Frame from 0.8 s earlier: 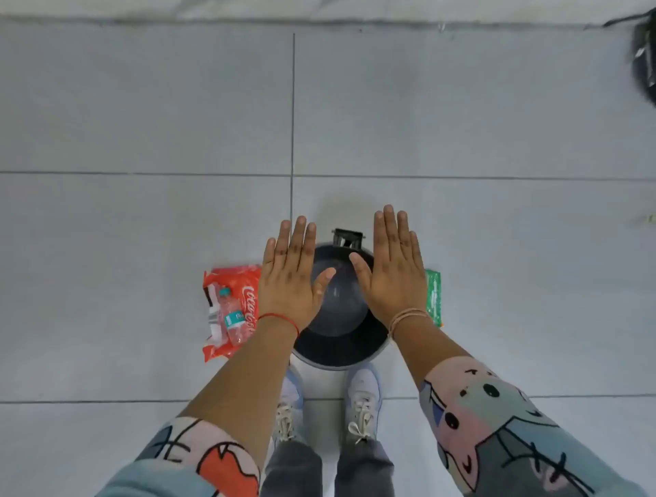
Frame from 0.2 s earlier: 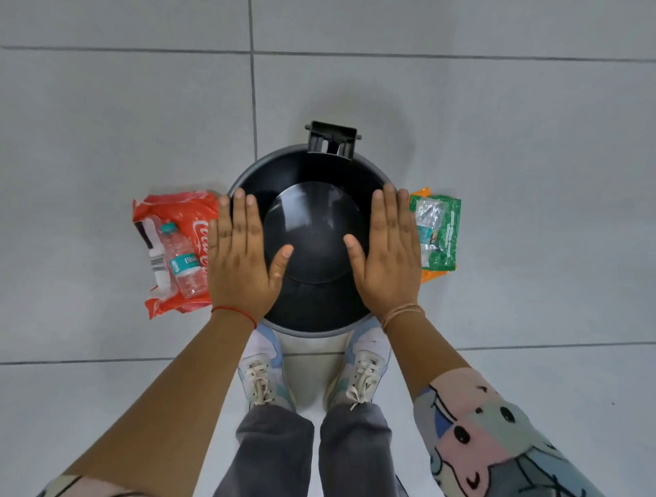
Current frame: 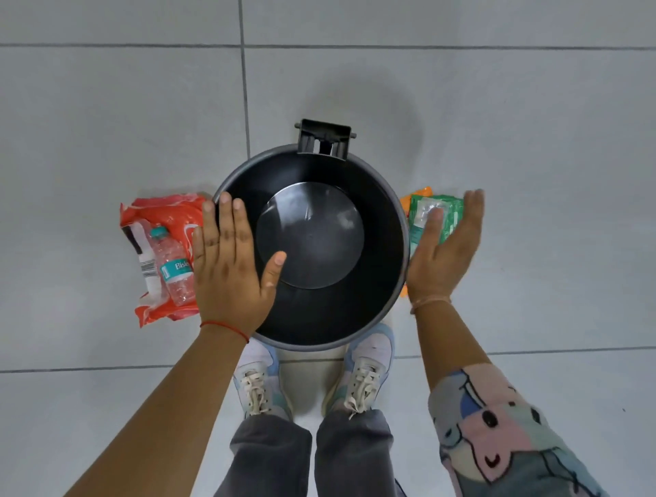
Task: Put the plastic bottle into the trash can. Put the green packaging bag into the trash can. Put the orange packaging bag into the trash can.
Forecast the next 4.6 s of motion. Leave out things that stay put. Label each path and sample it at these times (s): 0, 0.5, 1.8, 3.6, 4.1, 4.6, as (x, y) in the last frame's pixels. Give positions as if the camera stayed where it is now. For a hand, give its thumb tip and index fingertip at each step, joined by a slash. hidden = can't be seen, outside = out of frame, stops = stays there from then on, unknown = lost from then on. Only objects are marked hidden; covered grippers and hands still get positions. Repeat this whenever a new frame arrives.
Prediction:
clear plastic bottle with teal label: (420, 230) (429, 222) (339, 233) (339, 233) (339, 233) hidden
orange snack bag: (412, 199) (412, 199) (412, 199) hidden (457, 234) (330, 234)
left hand: (279, 242)/(232, 198) (282, 245)/(237, 197) (277, 229)/(237, 183) (285, 227)/(247, 183) (275, 227)/(244, 183) (264, 226)/(242, 183)
right hand: (440, 207)/(471, 192) (424, 240)/(443, 234) (458, 179)/(494, 174) unknown

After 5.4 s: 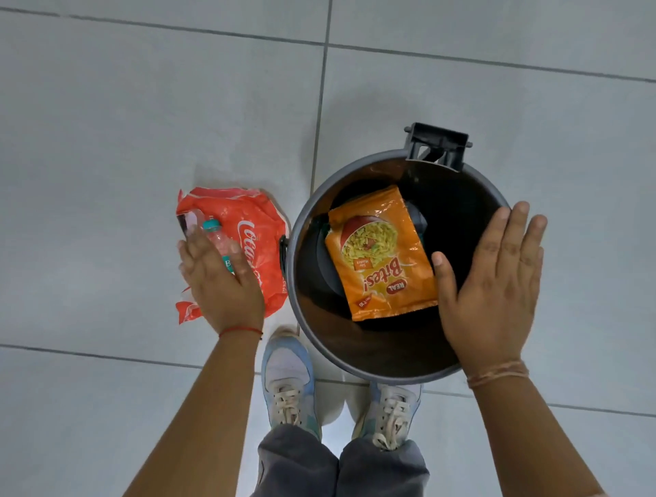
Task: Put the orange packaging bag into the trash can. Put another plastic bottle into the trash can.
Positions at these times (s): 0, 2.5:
red Coca-Cola plastic wrapper: (241, 249) (323, 262)
left hand: (230, 239)/(193, 223) (342, 307)/(337, 233)
right hand: (442, 248)/(510, 209) (504, 250)/(517, 204)

